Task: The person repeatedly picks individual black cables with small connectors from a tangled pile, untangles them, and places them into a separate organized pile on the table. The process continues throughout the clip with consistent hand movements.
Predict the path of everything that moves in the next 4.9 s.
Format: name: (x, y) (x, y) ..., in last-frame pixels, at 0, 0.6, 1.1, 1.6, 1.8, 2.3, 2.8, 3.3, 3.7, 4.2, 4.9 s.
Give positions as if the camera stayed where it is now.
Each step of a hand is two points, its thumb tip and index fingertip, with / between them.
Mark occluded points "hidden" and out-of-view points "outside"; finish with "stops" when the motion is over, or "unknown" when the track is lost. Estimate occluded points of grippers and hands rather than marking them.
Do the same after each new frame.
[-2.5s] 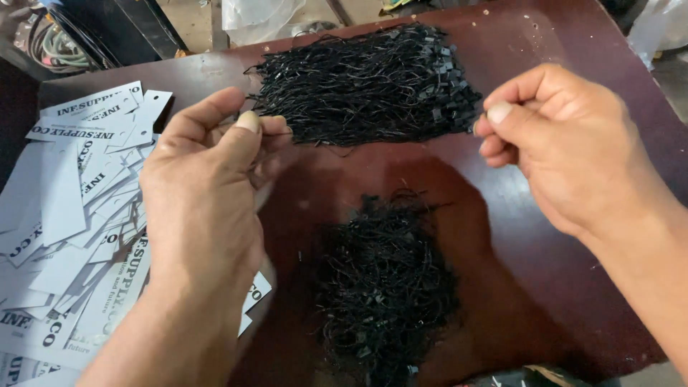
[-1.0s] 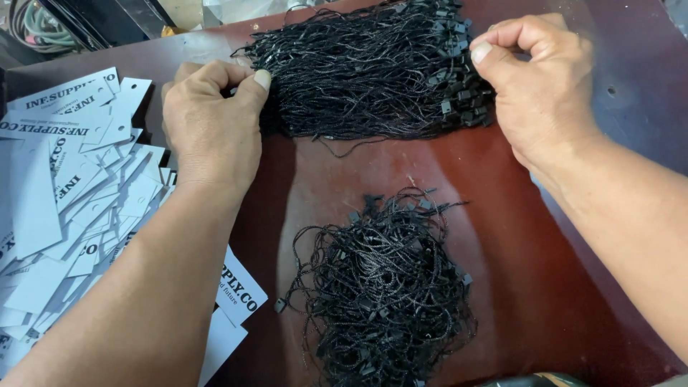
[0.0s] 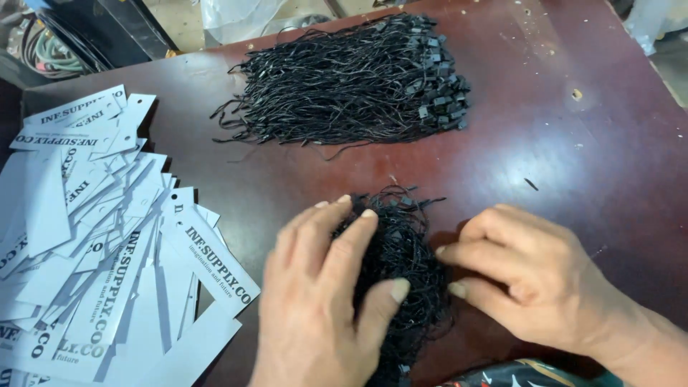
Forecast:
black cord with small connector: hidden (454, 281) (530, 267) (401, 209) (388, 206) (393, 143) (393, 142) (391, 141) (390, 141) (385, 142) (378, 144)
left hand: (400, 276)/(368, 217) (483, 357)/(423, 217) (444, 340)/(449, 345) (340, 237)/(350, 219) (294, 218)/(305, 200) (328, 171)/(334, 141) (338, 179)/(350, 145) (345, 174)/(337, 146) (347, 178)/(325, 146) (316, 171)/(310, 143) (318, 179)/(295, 183)
right hand: (451, 274)/(450, 257) (482, 273)/(486, 270) (614, 202)/(639, 155) (476, 200)/(469, 188) (483, 174)/(480, 161) (465, 153)/(459, 148) (457, 166)/(450, 163) (458, 164)/(451, 163) (459, 164)/(452, 162) stops

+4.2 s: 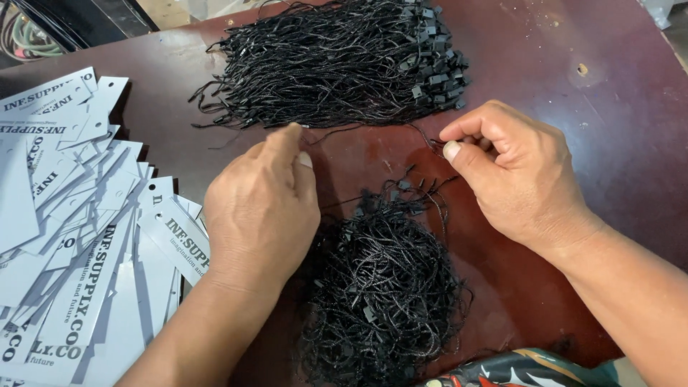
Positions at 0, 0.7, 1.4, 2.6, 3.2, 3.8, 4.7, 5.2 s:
black cord with small connector: (376, 125) (368, 127) (365, 127) (350, 127) (370, 160) (350, 127) stops
left hand: (302, 158)/(296, 128) (306, 166)/(281, 171) (296, 149)/(272, 135) (247, 136)/(256, 140) (284, 178)/(290, 193) (252, 147)/(249, 155) (299, 186)/(342, 143) (272, 152)/(270, 161)
right hand: (455, 147)/(450, 144) (457, 144)/(448, 140) (459, 144)/(441, 131) (444, 114)/(442, 116) (456, 117)/(453, 120) (444, 110)/(454, 103) (453, 109)/(445, 113) (454, 109)/(446, 114)

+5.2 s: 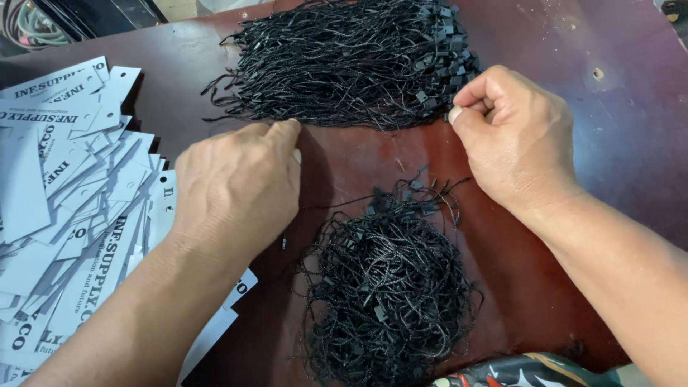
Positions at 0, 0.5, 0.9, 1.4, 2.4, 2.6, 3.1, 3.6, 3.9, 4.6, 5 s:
black cord with small connector: hidden hidden hidden hidden (425, 229) (431, 220) (443, 216) (483, 204) (439, 177) (399, 184) (454, 209)
left hand: (284, 147)/(282, 157) (259, 153)/(272, 146) (319, 179)/(319, 155) (308, 169)/(309, 136) (394, 235)/(383, 231) (392, 238)/(384, 232) (441, 254)/(417, 193) (444, 233)/(432, 249) (418, 189)/(416, 220) (282, 194)/(285, 200) (494, 254)/(438, 115)
right hand: (467, 110)/(459, 114) (474, 103)/(464, 104) (469, 125)/(441, 128) (485, 142)/(467, 128) (436, 216)/(447, 214) (465, 201)/(477, 199) (484, 210)/(473, 205) (587, 157)/(571, 161) (510, 165)/(486, 167) (505, 151)/(515, 146) (467, 218)/(468, 206)

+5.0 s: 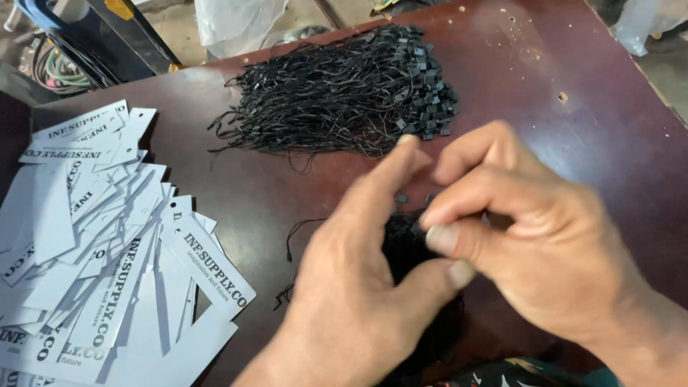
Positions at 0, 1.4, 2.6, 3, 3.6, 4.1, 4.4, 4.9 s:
black cord with small connector: (421, 224) (455, 203) (394, 212) (387, 213) (372, 178) (351, 69) (344, 75) (336, 69)
left hand: (454, 261)/(402, 145) (354, 244)/(347, 270) (270, 228)/(273, 245) (254, 214)/(267, 247) (261, 194)/(270, 212) (237, 93)/(242, 115) (244, 97)/(249, 107) (241, 89)/(246, 99)
right hand: (435, 232)/(434, 221) (526, 173)/(510, 152) (513, 197)/(519, 175) (501, 177)/(507, 166) (481, 149)/(485, 145) (464, 53)/(467, 60) (442, 49)/(439, 50) (425, 44)/(445, 47)

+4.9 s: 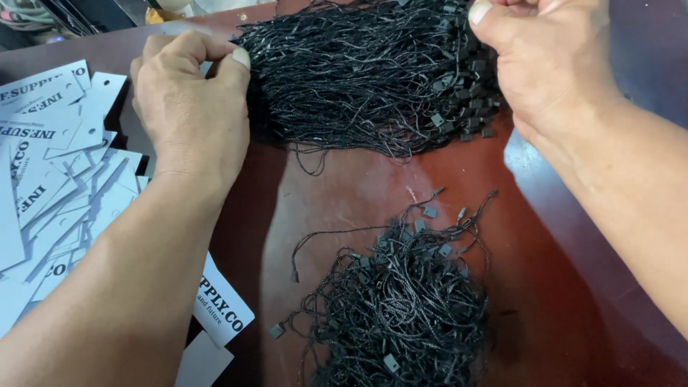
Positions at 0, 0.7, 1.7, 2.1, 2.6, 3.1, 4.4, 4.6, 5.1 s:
black cord with small connector: hidden hidden (447, 288) (449, 275) (450, 270) (467, 272) (601, 271) (593, 271) (501, 297)
left hand: (237, 55)/(244, 68) (220, 77)/(201, 42) (382, 294)/(371, 257) (381, 294)/(373, 260) (384, 294)/(373, 261) (475, 355)/(437, 256) outside outside (530, 353)/(504, 292)
right hand: (474, 15)/(504, 23) (532, 68)/(534, 49) (467, 281)/(471, 282) (484, 273)/(477, 267) (489, 270)/(491, 263) (512, 274)/(507, 265) outside outside (508, 249)/(517, 232)

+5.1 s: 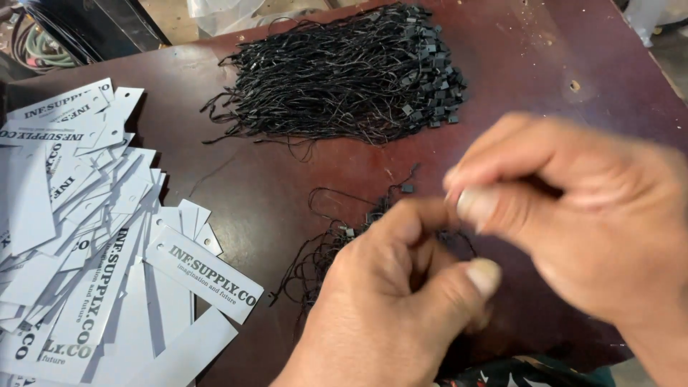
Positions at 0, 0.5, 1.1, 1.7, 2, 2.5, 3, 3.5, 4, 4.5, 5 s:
black cord with small connector: (460, 231) (449, 166) (353, 205) (355, 127) (356, 135) (352, 127) (354, 127) hidden hidden hidden hidden
left hand: (484, 271)/(464, 229) (300, 248)/(318, 263) (263, 210)/(272, 217) (239, 156)/(253, 152) (259, 152)/(257, 157) (256, 136)/(256, 143) (257, 135)/(257, 142) (251, 138)/(254, 136) (281, 172)/(282, 154) (391, 251)/(378, 230) (389, 249)/(378, 231)
right hand: (463, 192)/(468, 175) (572, 95)/(582, 77) (447, 211)/(435, 208) (464, 103)/(458, 101) (448, 107)/(445, 110) (451, 98)/(447, 105) (451, 101)/(447, 105) (464, 92)/(454, 96) (465, 230)/(463, 218) (457, 260)/(465, 256) (470, 242)/(477, 247)

